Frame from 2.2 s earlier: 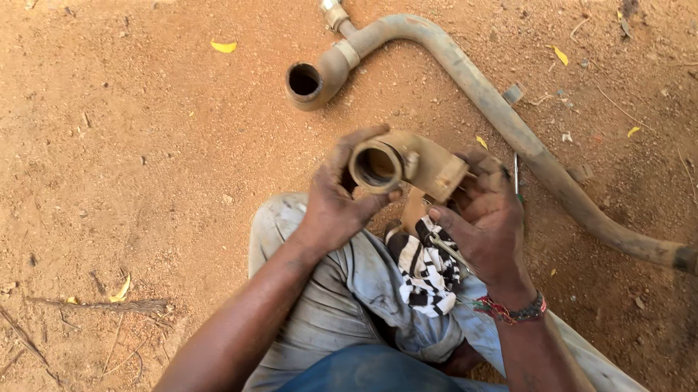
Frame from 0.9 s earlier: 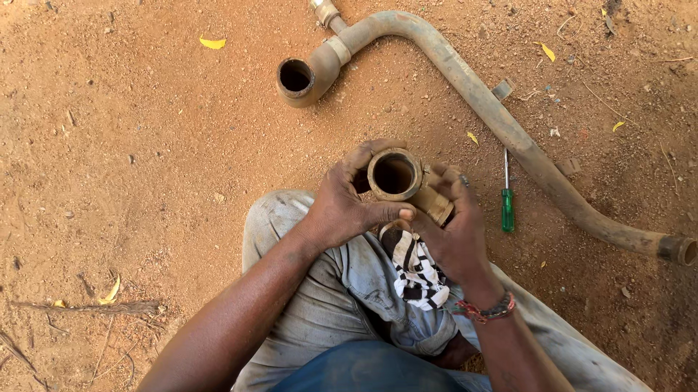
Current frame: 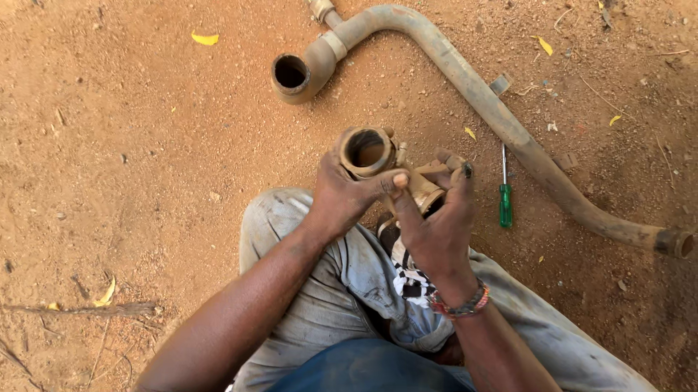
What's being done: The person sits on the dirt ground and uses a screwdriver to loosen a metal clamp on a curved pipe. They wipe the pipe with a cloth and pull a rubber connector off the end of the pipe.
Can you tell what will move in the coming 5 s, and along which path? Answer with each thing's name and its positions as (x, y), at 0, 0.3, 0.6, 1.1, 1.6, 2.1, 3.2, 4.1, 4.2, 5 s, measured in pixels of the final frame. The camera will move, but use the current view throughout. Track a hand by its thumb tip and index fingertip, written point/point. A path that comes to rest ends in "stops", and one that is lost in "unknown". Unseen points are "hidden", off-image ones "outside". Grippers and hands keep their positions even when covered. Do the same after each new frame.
dusty rubber elbow hose: (393, 174) (389, 174) (386, 181) (394, 185) (389, 182) (389, 195) (357, 135) (428, 128) (426, 131) (431, 138)
green-handled screwdriver: (505, 191) (505, 191) (505, 191) (505, 191) (505, 191) (505, 191) (505, 191) (491, 218) stops
metal hose clamp: (426, 200) (414, 204) (433, 199) (429, 195) (425, 192) (426, 206) (362, 121) (398, 162) stops
left hand: (405, 179)/(388, 139) (393, 178)/(388, 132) (391, 196)/(404, 138) (400, 200)/(408, 153) (388, 176)/(390, 153) (398, 184)/(394, 163) (351, 136)/(365, 121) (414, 131)/(432, 109) (413, 131)/(429, 117) (414, 135)/(437, 127)
right hand: (394, 186)/(441, 153) (383, 191)/(429, 163) (404, 187)/(431, 150) (425, 177)/(436, 153) (425, 225)/(457, 147) (415, 228)/(441, 170) (502, 189)/(507, 184) (496, 236)/(503, 222) (493, 233)/(502, 218) (485, 227)/(498, 216)

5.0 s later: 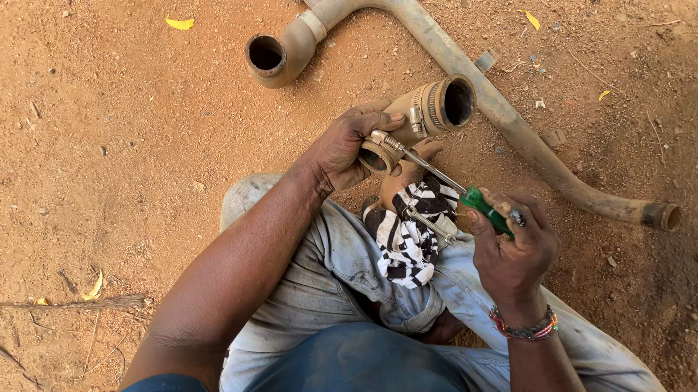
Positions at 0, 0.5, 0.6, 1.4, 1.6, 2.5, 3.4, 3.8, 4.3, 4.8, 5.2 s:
dusty rubber elbow hose: (414, 118) (412, 126) (410, 129) (413, 131) (411, 131) (410, 132) (411, 134) (413, 129) (410, 135) (416, 157) (421, 161)
green-handled screwdriver: (466, 194) (459, 206) (460, 210) (450, 218) (445, 220) (450, 222) (434, 230) (443, 221) (444, 221) (445, 214) (451, 209)
metal hose clamp: (383, 147) (376, 154) (375, 158) (376, 160) (374, 159) (374, 161) (377, 163) (376, 161) (379, 158) (399, 150) (407, 142)
left hand: (396, 115)/(421, 106) (398, 128)/(418, 112) (399, 134)/(418, 113) (402, 135)/(423, 115) (400, 134)/(419, 114) (400, 135)/(418, 110) (403, 138)/(422, 110) (402, 136)/(421, 109) (402, 117)/(418, 112) (407, 123)/(414, 135) (416, 158)/(422, 136)
right hand: (472, 208)/(485, 196) (470, 223)/(471, 208) (471, 226)/(471, 212) (454, 228)/(461, 219) (453, 231)/(452, 234) (450, 227)/(454, 207) (447, 234)/(426, 236) (440, 232)/(444, 212) (445, 232)/(443, 217) (446, 222)/(440, 213) (454, 219)/(444, 209)

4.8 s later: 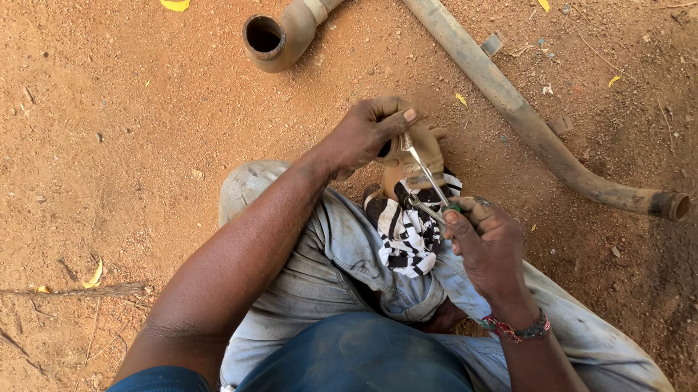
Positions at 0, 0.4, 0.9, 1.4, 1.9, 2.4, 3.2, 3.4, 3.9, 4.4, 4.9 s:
green-handled screwdriver: (449, 206) (454, 201) (464, 202) (458, 205) (463, 204) (461, 203) (462, 201) (460, 201) (460, 202) (457, 157) (461, 142)
metal hose clamp: (401, 139) (410, 131) (412, 133) (414, 131) (414, 129) (411, 130) (413, 127) (413, 127) (415, 128) (419, 135) (421, 134)
left hand: (410, 112)/(417, 125) (420, 148)/(425, 125) (422, 152)/(427, 129) (423, 151)/(428, 129) (421, 146)/(429, 123) (419, 147)/(428, 122) (421, 143)/(428, 117) (422, 143)/(429, 119) (423, 144)/(431, 121) (421, 160)/(434, 122) (425, 156)/(430, 112)
right hand: (449, 213)/(443, 204) (457, 210)/(447, 200) (464, 215)/(463, 205) (457, 217)/(454, 203) (477, 216)/(462, 199) (469, 216)/(462, 197) (463, 213)/(467, 194) (458, 212)/(464, 193) (466, 214)/(464, 198) (433, 158)/(434, 159) (440, 148)/(440, 160)

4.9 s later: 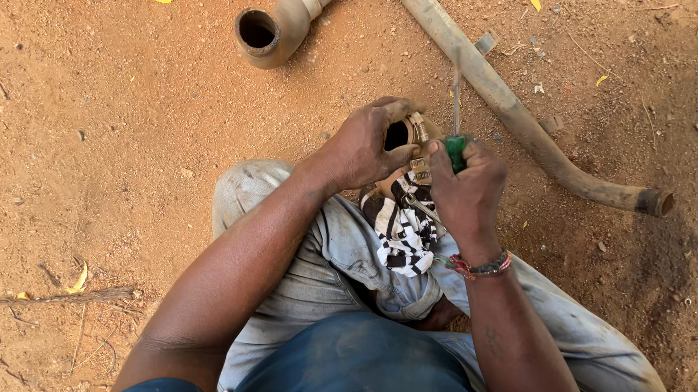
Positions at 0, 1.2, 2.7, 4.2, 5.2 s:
green-handled screwdriver: (456, 138) (448, 195) (455, 190) (449, 191) (450, 195)
metal hose clamp: (416, 130) (408, 115) stops
left hand: (420, 152)/(425, 106) (415, 139)/(412, 98) (420, 136)/(410, 96) (413, 136)/(411, 96) (415, 138)/(416, 98)
right hand: (434, 144)/(434, 156) (463, 211)/(443, 194) (455, 207)/(464, 184) (464, 208)/(450, 186) (453, 211)/(439, 201)

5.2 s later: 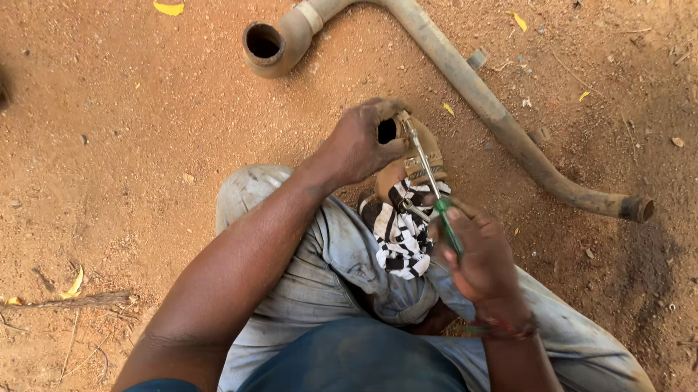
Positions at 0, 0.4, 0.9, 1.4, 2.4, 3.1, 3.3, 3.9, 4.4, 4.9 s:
green-handled screwdriver: (440, 200) (442, 199) (447, 196) (442, 197) (442, 192) (453, 190) (446, 193) (449, 189) (451, 188) (471, 177)
right hand: (443, 214)/(429, 206) (452, 212)/(440, 195) (475, 205)/(452, 194) (458, 205)/(443, 194) (464, 209)/(442, 193) (455, 201)/(460, 186) (471, 205)/(450, 198) (453, 209)/(453, 189) (454, 208)/(449, 197) (470, 201)/(465, 184)

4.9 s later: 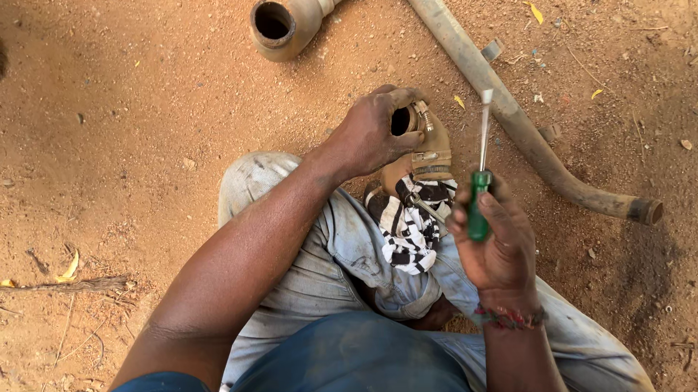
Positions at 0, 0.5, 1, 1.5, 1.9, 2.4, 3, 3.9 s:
dusty rubber elbow hose: (430, 137) (418, 134) (418, 139) (414, 138) (418, 144) (418, 146) (356, 180) (356, 180)
green-handled screwdriver: (481, 174) (458, 135) (461, 128) (460, 125) (452, 128) (454, 129) (462, 134) (444, 174)
metal hose clamp: (419, 115) (424, 119) (425, 122) (424, 125) (423, 129) (425, 131) (409, 140) (407, 137)
left hand: (420, 140)/(422, 96) (431, 142)/(423, 98) (426, 147)/(421, 98) (426, 147)/(423, 103) (419, 153)/(421, 110) (422, 151)/(424, 107) (427, 141)/(433, 124) (427, 130)/(433, 119)
right hand: (480, 199)/(474, 181) (434, 136)/(437, 139) (432, 135)/(435, 139) (433, 137)/(441, 141) (435, 141)/(434, 154) (430, 143)/(434, 138) (442, 148)/(440, 142) (446, 151)/(434, 164)

